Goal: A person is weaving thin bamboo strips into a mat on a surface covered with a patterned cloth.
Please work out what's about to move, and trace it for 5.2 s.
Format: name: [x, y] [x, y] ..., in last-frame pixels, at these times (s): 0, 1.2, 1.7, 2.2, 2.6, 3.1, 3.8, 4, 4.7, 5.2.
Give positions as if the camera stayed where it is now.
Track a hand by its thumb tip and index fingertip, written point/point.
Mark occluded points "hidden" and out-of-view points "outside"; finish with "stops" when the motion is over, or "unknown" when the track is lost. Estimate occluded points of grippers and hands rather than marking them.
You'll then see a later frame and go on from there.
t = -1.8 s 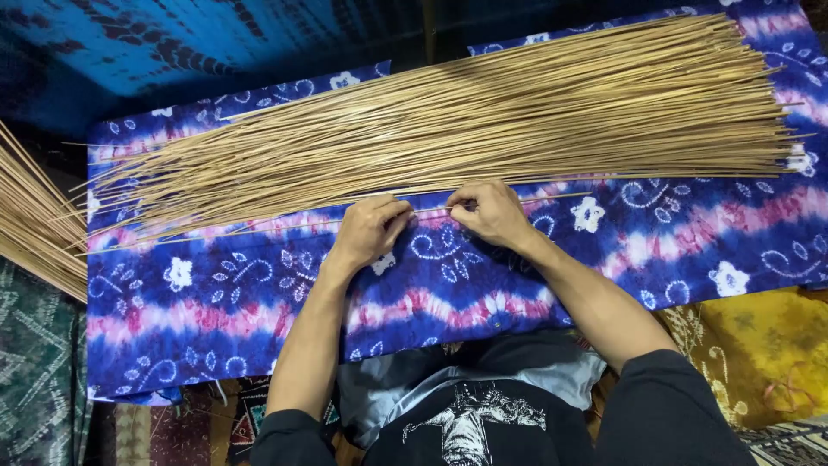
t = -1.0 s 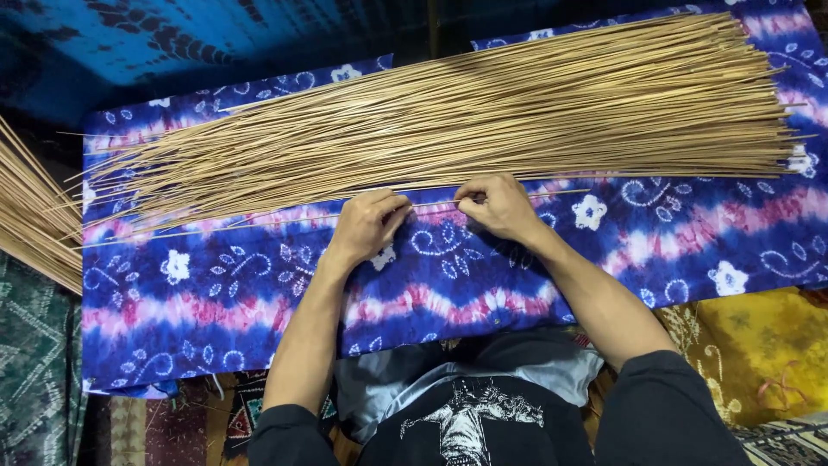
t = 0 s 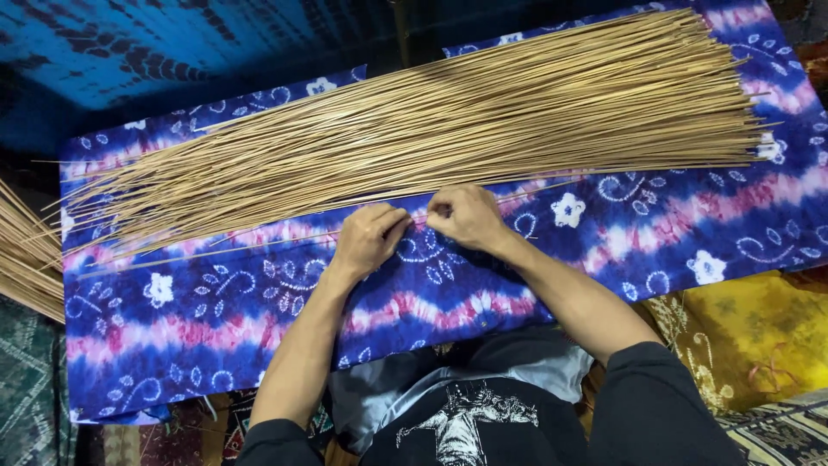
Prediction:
left hand: [405, 220]/[405, 217] [391, 215]/[390, 213] [386, 216]/[386, 214] [383, 215]/[382, 213] [402, 223]/[403, 219] [402, 222]/[402, 219] [401, 220]/[401, 218] [385, 216]/[385, 214] stops
right hand: [430, 216]/[433, 215] [441, 206]/[438, 206] [447, 204]/[440, 203] [448, 205]/[441, 205] [431, 218]/[429, 218] [434, 216]/[431, 216] [431, 216]/[429, 216] [446, 207]/[440, 207] stops

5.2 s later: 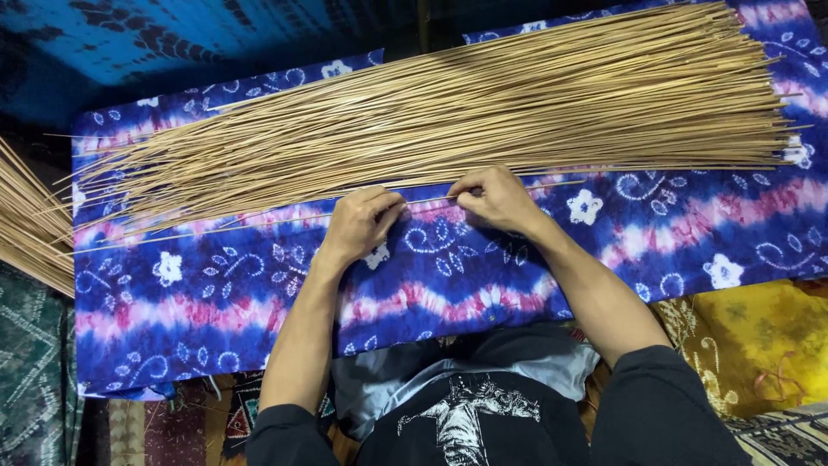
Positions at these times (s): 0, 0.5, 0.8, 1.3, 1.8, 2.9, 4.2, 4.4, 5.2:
left hand: [400, 206]/[400, 203] [402, 204]/[402, 201] [416, 210]/[416, 209] [410, 209]/[409, 206] [414, 212]/[414, 211] [416, 210]/[416, 208] [411, 202]/[410, 201] [399, 201]/[399, 199] [414, 210]/[414, 207]
right hand: [461, 201]/[452, 199] [461, 200]/[450, 199] [450, 212]/[443, 210] [455, 206]/[447, 206] [451, 212]/[444, 211] [446, 206]/[437, 206] [453, 201]/[445, 199] [464, 195]/[455, 193] [444, 208]/[442, 207]

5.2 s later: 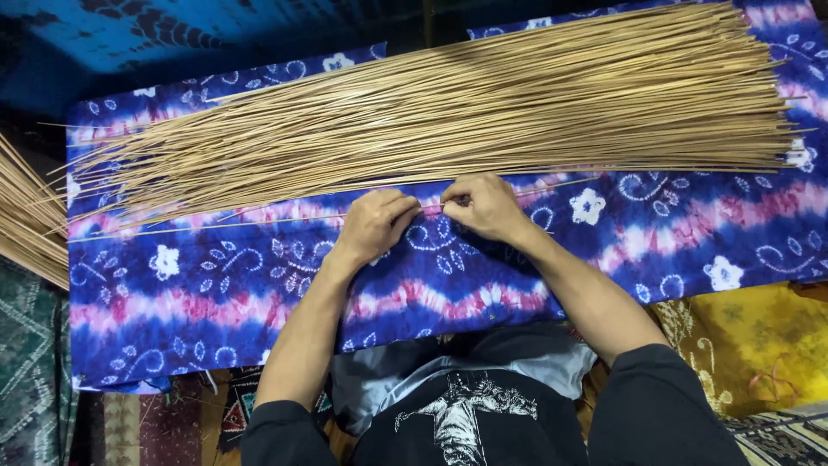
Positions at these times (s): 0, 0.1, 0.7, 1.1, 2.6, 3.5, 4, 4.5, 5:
right hand: [445, 207]/[443, 206] [453, 202]/[450, 202] [457, 199]/[457, 198] [448, 207]/[450, 207] [459, 206]/[462, 207] [432, 213]/[437, 216] [435, 207]/[441, 207] stops

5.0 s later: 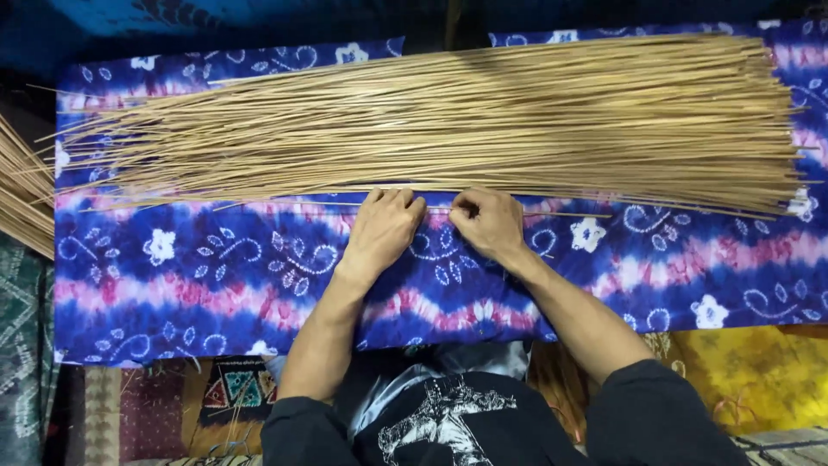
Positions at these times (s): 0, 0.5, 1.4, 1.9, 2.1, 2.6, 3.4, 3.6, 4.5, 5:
thin bamboo strip: [357, 205] [358, 202] [357, 201] [361, 201] [362, 199] [362, 201] [368, 160] [369, 152] [358, 177] [357, 177]
left hand: [422, 208]/[421, 207] [420, 207]/[415, 206] [424, 208]/[424, 208] [424, 209]/[424, 207] [423, 208]/[424, 206] [426, 209]/[427, 208] [428, 167]/[430, 165] [430, 159]/[430, 161] [427, 186]/[421, 186] [425, 187]/[426, 185]
right hand: [455, 211]/[456, 211] [450, 206]/[456, 208] [449, 205]/[452, 208] [449, 206]/[453, 209] [456, 208]/[452, 208] [456, 208]/[451, 207] [460, 169]/[461, 173] [456, 163]/[460, 168] [455, 184]/[456, 187] [458, 187]/[455, 189]

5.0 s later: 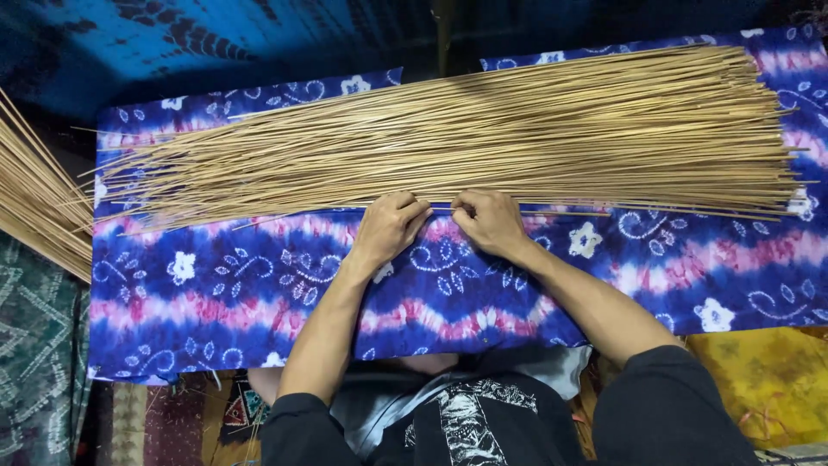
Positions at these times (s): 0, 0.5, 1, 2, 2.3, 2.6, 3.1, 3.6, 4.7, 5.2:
thin bamboo strip: [365, 207] [371, 208] [363, 215] [373, 220] [367, 205] [373, 210] [371, 214] [369, 226] stops
right hand: [459, 211]/[456, 213] [454, 209]/[459, 214] [439, 210]/[446, 210] [452, 225]/[453, 227] [441, 204]/[449, 205] [460, 208]/[462, 209] [462, 211]/[466, 212] [463, 222]/[466, 222] stops

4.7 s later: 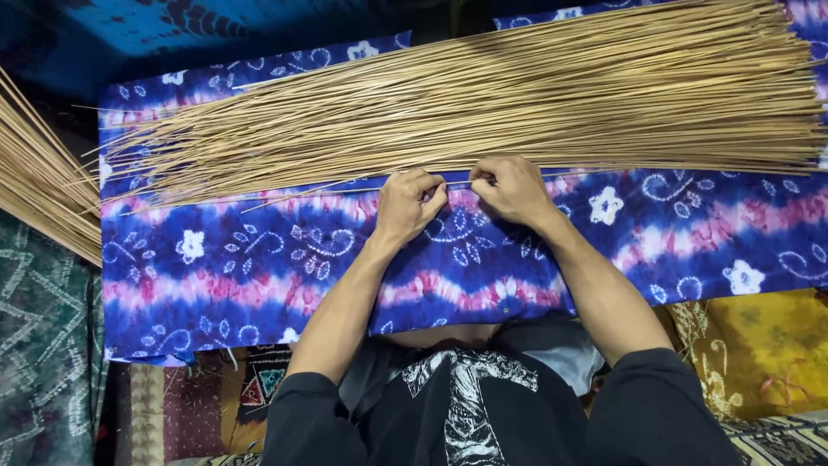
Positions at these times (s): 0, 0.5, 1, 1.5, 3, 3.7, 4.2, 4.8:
left hand: [445, 185]/[442, 189] [435, 186]/[433, 188] [430, 186]/[429, 186] [436, 192]/[434, 195] [438, 190]/[436, 188] [440, 189]/[440, 189] [436, 184]/[435, 186] [428, 187]/[428, 186]

